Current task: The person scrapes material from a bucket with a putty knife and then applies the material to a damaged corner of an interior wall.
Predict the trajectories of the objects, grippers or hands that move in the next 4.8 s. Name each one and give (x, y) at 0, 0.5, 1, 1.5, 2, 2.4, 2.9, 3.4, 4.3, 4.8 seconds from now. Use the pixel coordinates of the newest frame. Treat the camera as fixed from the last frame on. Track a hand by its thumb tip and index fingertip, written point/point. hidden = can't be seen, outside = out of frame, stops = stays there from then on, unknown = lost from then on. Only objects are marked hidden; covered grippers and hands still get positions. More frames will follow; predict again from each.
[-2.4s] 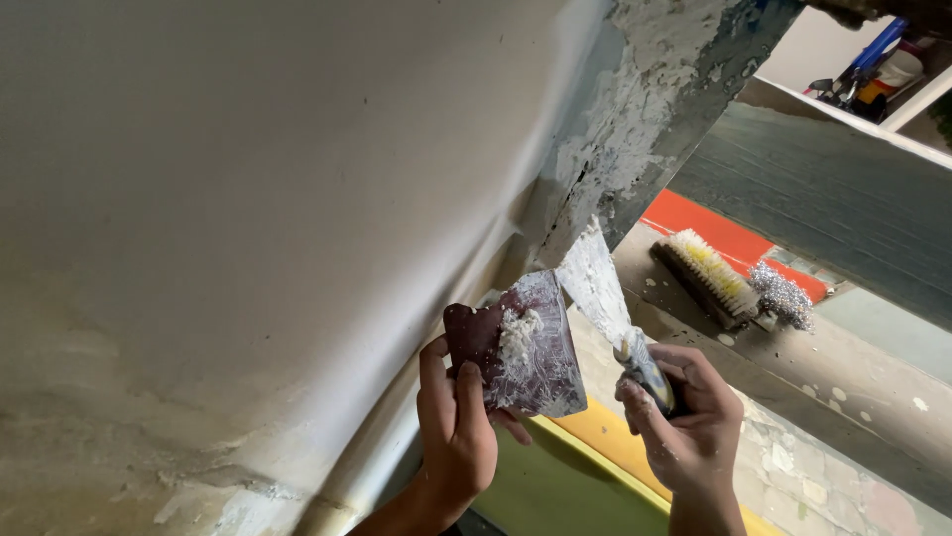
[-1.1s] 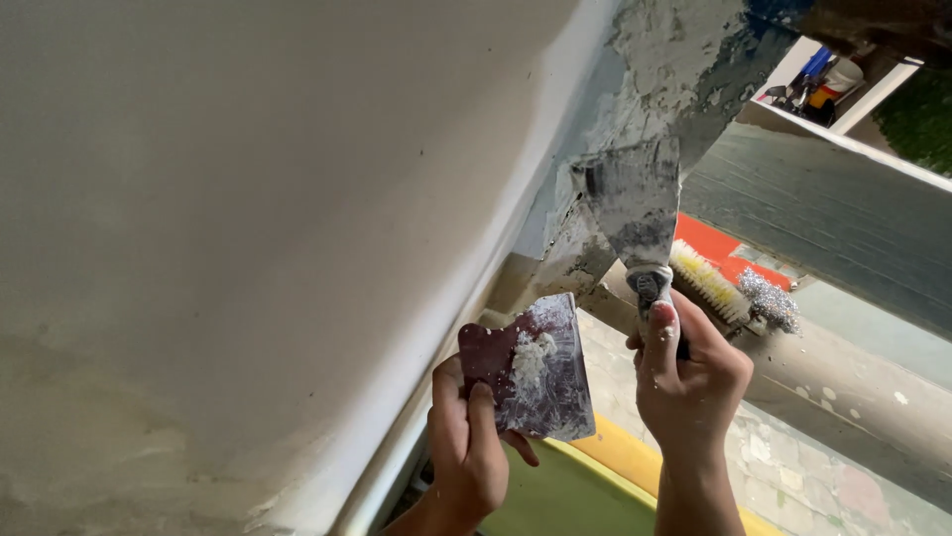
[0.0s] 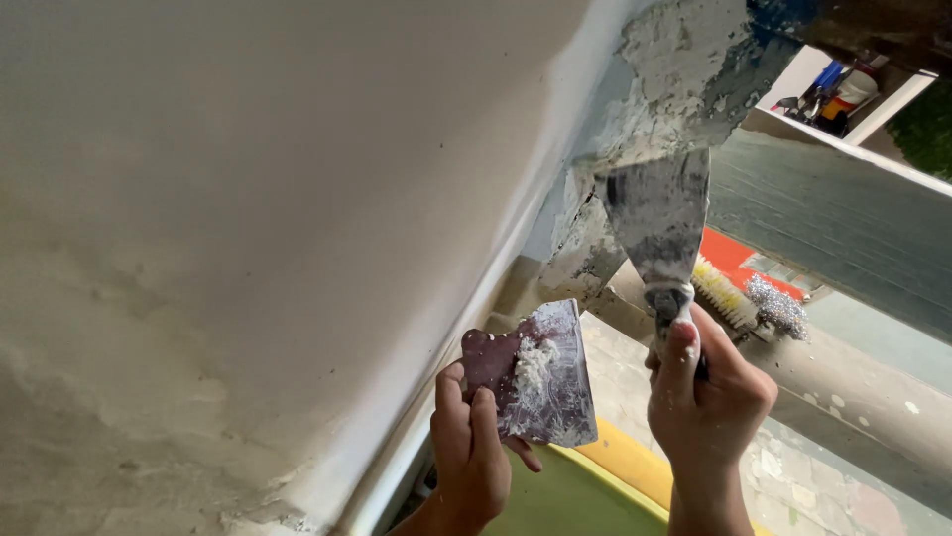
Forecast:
metal putty knife with dark handle: (663, 253) (666, 239) (658, 261) (661, 282) (686, 264) (670, 259) (707, 252) (727, 282) (661, 375) (625, 433)
maroon flat scraper smeared with putty: (535, 375) (543, 371) (544, 359) (561, 342) (588, 342) (584, 340) (571, 337) (570, 337) (562, 323) (561, 328)
left hand: (483, 391)/(492, 359) (490, 387)/(497, 354) (488, 376)/(480, 339) (502, 357)/(500, 318) (524, 369)/(514, 321) (520, 366)/(516, 321) (520, 369)/(500, 325) (515, 364)/(501, 324) (516, 343)/(515, 313) (525, 360)/(520, 331)
right hand: (682, 321)/(672, 298) (684, 302)/(680, 284) (684, 323)/(685, 302) (681, 350)/(692, 322) (712, 328)/(699, 310) (698, 319)/(701, 295) (729, 320)/(733, 297) (758, 356)/(737, 329) (709, 453)/(709, 420) (702, 493)/(684, 469)

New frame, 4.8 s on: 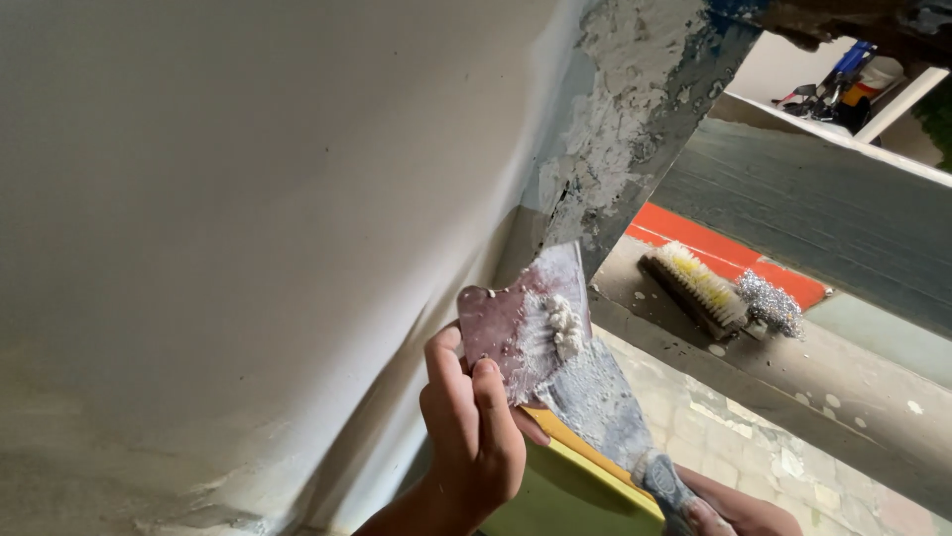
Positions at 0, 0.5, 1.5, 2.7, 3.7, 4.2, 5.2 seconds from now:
metal putty knife with dark handle: (619, 432) (577, 400) (587, 355) (636, 240) (648, 286) (549, 271) (669, 239)
maroon flat scraper smeared with putty: (527, 328) (513, 373) (493, 343) (493, 336) (503, 338) stops
left hand: (485, 362)/(484, 330) (476, 403)/(478, 367) (464, 369)/(456, 340) (442, 367)/(443, 331) (453, 363)/(455, 339) (451, 372)/(449, 333) (452, 368)/(450, 342)
right hand: (697, 497)/(679, 471) (638, 456)/(612, 432) (627, 409)/(650, 372) (704, 291)/(694, 317) (722, 367)/(710, 353) (573, 346)/(588, 325) (730, 308)/(726, 295)

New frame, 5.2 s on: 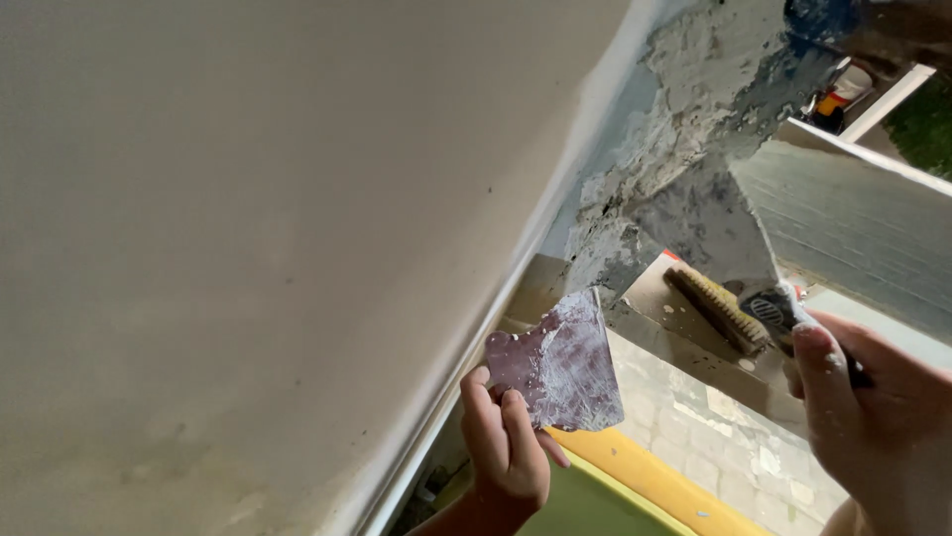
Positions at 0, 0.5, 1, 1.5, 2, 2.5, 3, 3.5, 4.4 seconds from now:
metal putty knife with dark handle: (735, 264) (707, 235) (761, 267) (711, 254) (659, 271) (663, 265) (673, 275) (720, 284) (669, 410)
maroon flat scraper smeared with putty: (558, 366) (560, 369) (557, 373) (560, 373) (560, 371) (563, 375) (561, 374) (564, 374) (616, 396)
left hand: (511, 392)/(504, 365) (513, 393)/(506, 366) (512, 395)/(504, 368) (512, 396)/(505, 368) (513, 398)/(500, 366) (516, 397)/(507, 369) (517, 396)/(507, 367) (518, 395)/(511, 367) (572, 405)/(564, 374)
right hand: (806, 329)/(793, 316) (775, 294)/(773, 284) (831, 336)/(806, 327) (779, 322)/(774, 312) (709, 334)/(737, 319) (726, 330)/(741, 326) (749, 333)/(762, 327) (796, 342)/(803, 337) (742, 447)/(726, 466)

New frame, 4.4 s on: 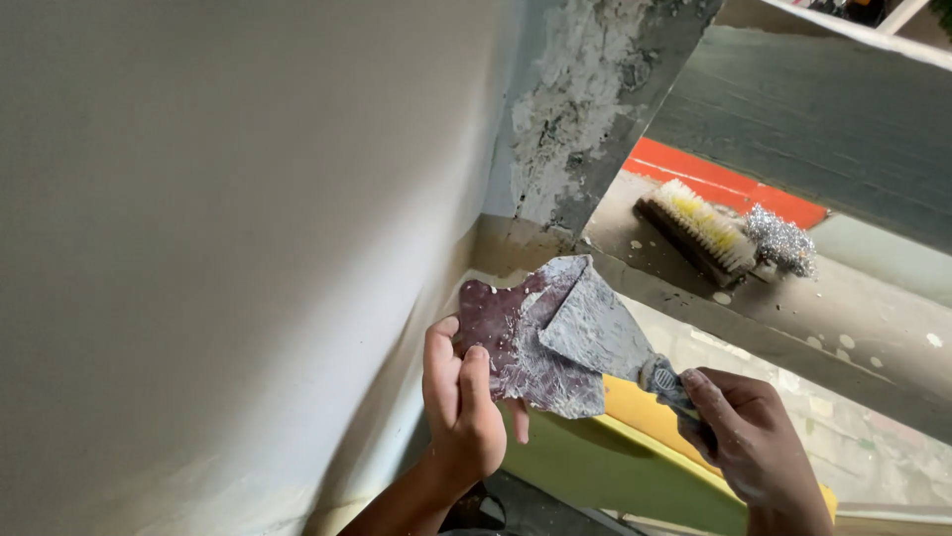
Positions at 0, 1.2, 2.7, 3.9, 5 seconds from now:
metal putty knife with dark handle: (619, 344) (675, 376) (587, 365) (606, 197) (592, 152)
maroon flat scraper smeared with putty: (531, 335) (559, 353) (517, 353) (457, 317) (436, 314)
left hand: (477, 347)/(477, 314) (496, 348)/(495, 318) (493, 392)/(477, 358) (416, 355)/(406, 326) (388, 345)/(393, 316)
right hand: (692, 380)/(676, 399) (717, 413)/(730, 396) (647, 411)/(624, 402) (659, 266)/(634, 272) (663, 229)/(664, 243)

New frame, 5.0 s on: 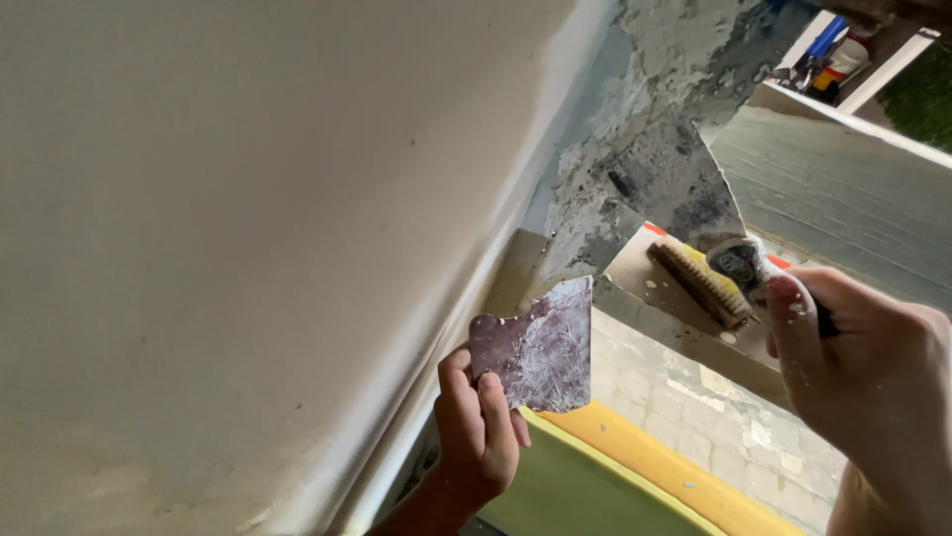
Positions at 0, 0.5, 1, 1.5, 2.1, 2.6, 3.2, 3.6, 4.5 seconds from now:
metal putty knife with dark handle: (704, 217) (696, 229) (720, 205) (714, 208) (692, 196) (673, 200) (650, 215) (631, 226) (709, 197)
maroon flat scraper smeared with putty: (535, 350) (544, 323) (548, 324) (547, 324) (543, 324) (546, 329) (547, 338) (547, 341) (550, 345)
left hand: (492, 377)/(491, 350) (497, 348)/(492, 320) (499, 345)/(497, 320) (495, 348)/(495, 323) (492, 346)/(489, 322) (496, 347)/(495, 325) (498, 355)/(500, 333) stops
right hand: (776, 284)/(767, 295) (774, 294)/(773, 299) (818, 273)/(811, 268) (796, 269)/(795, 269) (765, 273)/(761, 279) (748, 281)/(764, 310) (726, 279)/(752, 296) (704, 302)/(730, 305) (778, 254)/(806, 256)

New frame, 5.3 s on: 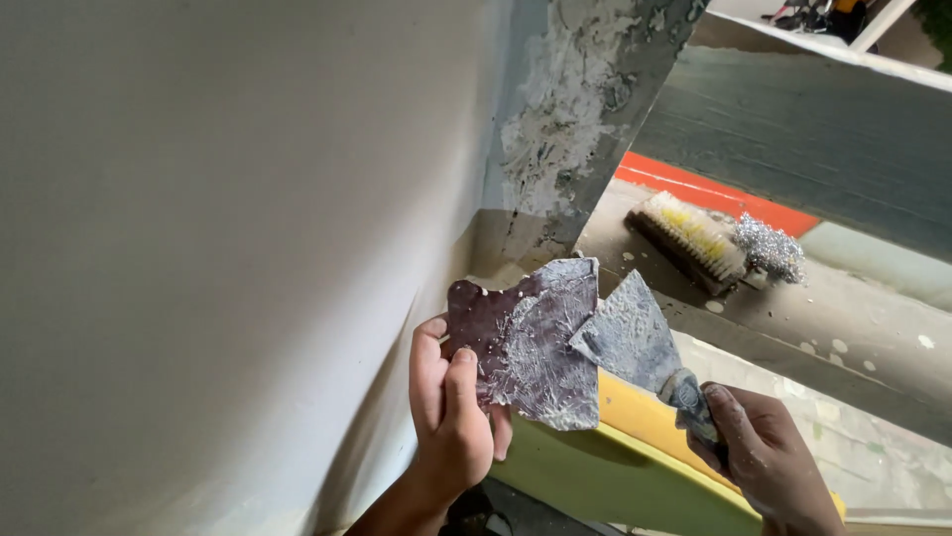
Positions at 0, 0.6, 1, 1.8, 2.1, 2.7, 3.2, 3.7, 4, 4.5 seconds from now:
metal putty knife with dark handle: (650, 356) (669, 361) (729, 349) (776, 383) (657, 440) (611, 394) (558, 375) (568, 287) (577, 245) (580, 221)
maroon flat scraper smeared with putty: (530, 341) (566, 353) (557, 352) (560, 343) (554, 320) (549, 367) (482, 367) (454, 322) (453, 324) (467, 329)
left hand: (465, 352)/(468, 321) (497, 353)/(497, 320) (492, 354)/(492, 321) (492, 353)/(498, 322) (505, 364)/(492, 327) (514, 411)/(498, 376) (455, 406)/(439, 372) (421, 371)/(408, 339) (419, 371)/(405, 343) (420, 368)/(410, 337)
right hand: (715, 394)/(690, 422) (733, 389)/(705, 414) (794, 394)/(743, 401) (794, 443)/(756, 429) (728, 481)/(695, 470) (671, 435)/(635, 437) (591, 439)/(618, 415) (591, 352)/(584, 332) (597, 308)/(572, 311) (631, 286)/(624, 282)

